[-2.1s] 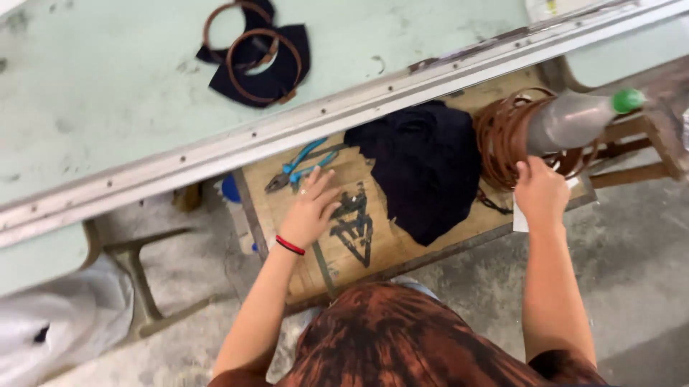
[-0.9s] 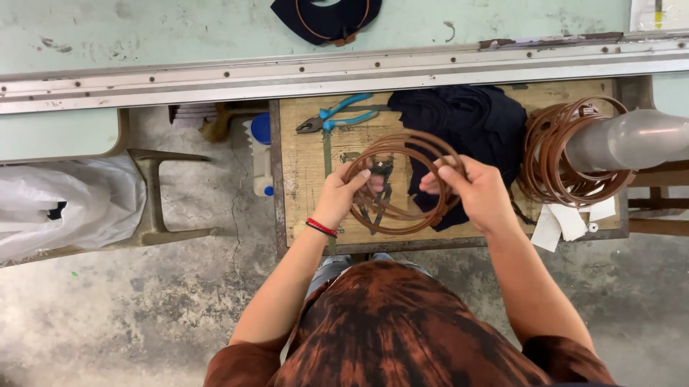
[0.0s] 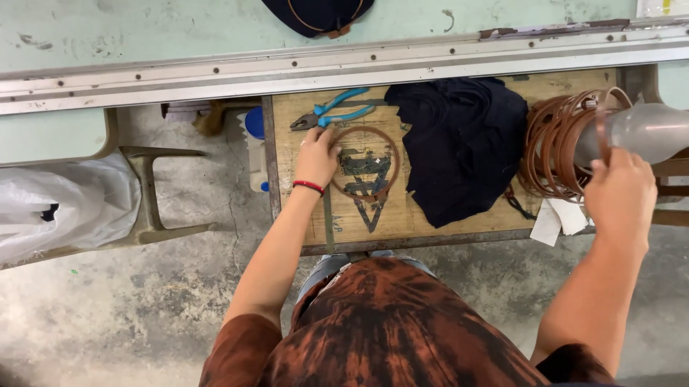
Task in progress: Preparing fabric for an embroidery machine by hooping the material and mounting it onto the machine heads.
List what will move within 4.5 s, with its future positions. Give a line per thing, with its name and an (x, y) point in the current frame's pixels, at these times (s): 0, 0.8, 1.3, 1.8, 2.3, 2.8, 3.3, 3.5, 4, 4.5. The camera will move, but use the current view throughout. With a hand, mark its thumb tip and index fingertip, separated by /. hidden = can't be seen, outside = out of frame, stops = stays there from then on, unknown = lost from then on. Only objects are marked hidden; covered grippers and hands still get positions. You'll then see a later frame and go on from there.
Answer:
thin brown inner hoop: (363, 162) (366, 167) (368, 167) (367, 167) (364, 172) (326, 229) stops
brown embroidery hoop: (605, 127) (611, 149) stops
curved navy fabric piece: hidden hidden hidden hidden hidden hidden (482, 129) (494, 126) (525, 72) (363, 181)
left hand: (336, 148)/(331, 131) (335, 169)/(333, 149) (345, 183)/(332, 154) (358, 203)/(358, 199) (356, 199)/(353, 201) (309, 258)/(313, 260) (322, 257)/(318, 241) (328, 243)/(324, 230) (345, 204)/(355, 194) (368, 189)/(370, 181)
right hand: (599, 165)/(611, 157) (393, 171)/(400, 145) (398, 172)/(398, 145) (398, 172)/(400, 148) (397, 171)/(400, 151) (503, 132)/(504, 113) (508, 137)/(512, 117) (526, 114)/(524, 116) (569, 55)/(563, 64) (400, 188)/(395, 174)

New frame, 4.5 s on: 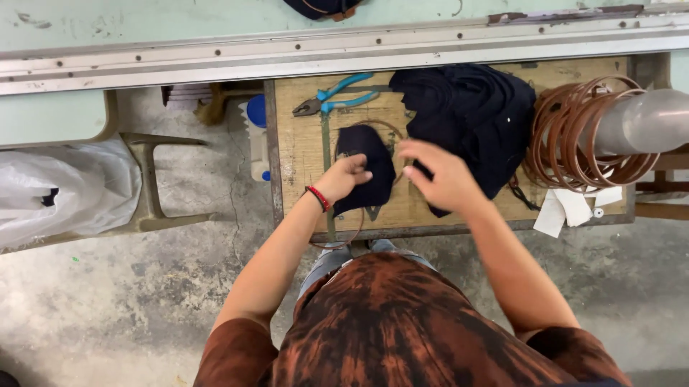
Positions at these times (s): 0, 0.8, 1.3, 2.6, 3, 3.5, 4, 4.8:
thin brown inner hoop: (333, 217) (333, 217) (333, 217) (305, 156) (372, 153) (370, 150) (366, 145) (367, 143)
left hand: (368, 177)/(371, 169) (368, 201)/(367, 168) (362, 201)/(372, 180) (275, 173)/(269, 181) (346, 155)/(333, 153) (357, 143)/(348, 124) (355, 149)/(346, 124) (364, 146)/(356, 122)
right hand: (401, 173)/(396, 159) (372, 162)/(379, 158) (377, 162)/(372, 147) (434, 157)/(427, 149) (417, 145)/(413, 138) (386, 140)/(393, 120) (378, 142)/(385, 118) (373, 146)/(382, 121)

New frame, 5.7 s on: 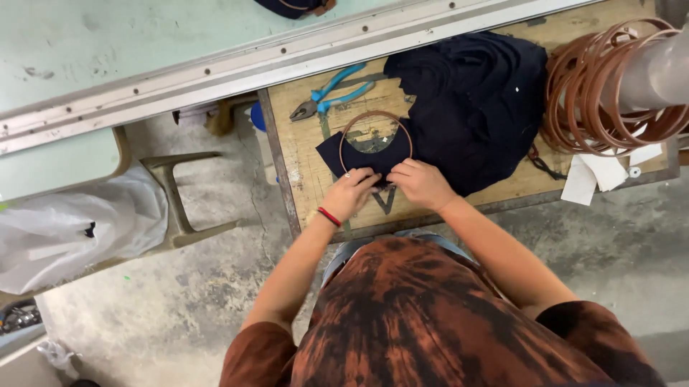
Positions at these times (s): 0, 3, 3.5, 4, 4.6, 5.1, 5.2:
brown outer hoop with clamp: (376, 148) hidden outside outside outside outside outside
thin brown inner hoop: (376, 146) hidden outside outside outside outside outside
curved navy fabric piece: (371, 163) hidden outside outside outside outside outside
hoop with navy fabric: (296, 6) hidden hidden outside outside outside outside
right hand: (393, 178)/(392, 178) (650, 347)/(645, 338) outside outside outside outside outside

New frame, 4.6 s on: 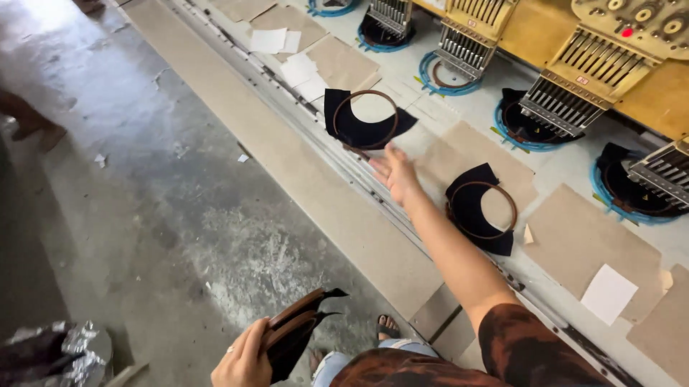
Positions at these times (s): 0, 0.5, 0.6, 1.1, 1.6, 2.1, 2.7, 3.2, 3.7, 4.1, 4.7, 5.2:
brown outer hoop with clamp: (365, 121) (357, 101) stops
thin brown inner hoop: (365, 119) (358, 101) stops
curved navy fabric piece: (364, 129) (349, 104) stops
hoop with navy fabric: (293, 339) (318, 250) (333, 242) (409, 242) (425, 291) (432, 283) (576, 251) stops
hoop with navy fabric: (296, 310) (352, 239) (369, 237) (607, 325) outside stops
left hand: (254, 334)/(266, 322) (305, 215)/(320, 209) (330, 209)/(342, 202) (401, 221)/(418, 215) (451, 277)/(450, 267) (475, 242)/(468, 248) (551, 111)/(549, 108) (568, 103)/(565, 108) (515, 142)/(529, 142) (512, 150)/(515, 153) (522, 135)/(522, 136) (534, 130)/(530, 132)
right hand: (389, 144)/(387, 144) (366, 254)/(371, 228) (386, 245)/(387, 236) (626, 366)/(635, 363) (471, 287)/(468, 268) (483, 275)/(472, 272) (622, 278)/(644, 276) (561, 190)/(562, 186) (508, 172)/(500, 173) (519, 162)/(517, 153) (534, 135)/(535, 130) (564, 125)/(565, 125)

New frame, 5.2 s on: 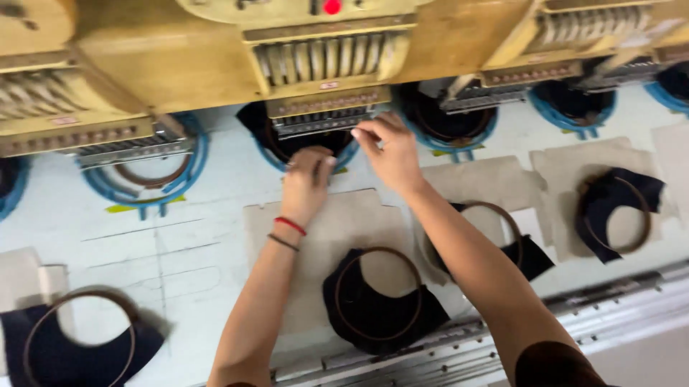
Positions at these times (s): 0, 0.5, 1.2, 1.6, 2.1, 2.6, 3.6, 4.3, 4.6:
left hand: (331, 157)/(329, 161) (338, 163)/(337, 164) (326, 134)/(335, 134) (334, 141)/(338, 145) (304, 142)/(318, 140) (314, 147)/(332, 133) (317, 146)/(332, 129) (322, 146)/(334, 130) (327, 136)/(335, 134)
right hand: (355, 130)/(357, 130) (344, 125)/(345, 129) (340, 127)/(344, 129) (337, 134)/(334, 129) (338, 146)/(334, 146) (333, 137)/(334, 139) (336, 133)/(339, 139) (334, 131)/(336, 135) (334, 130)/(337, 133)

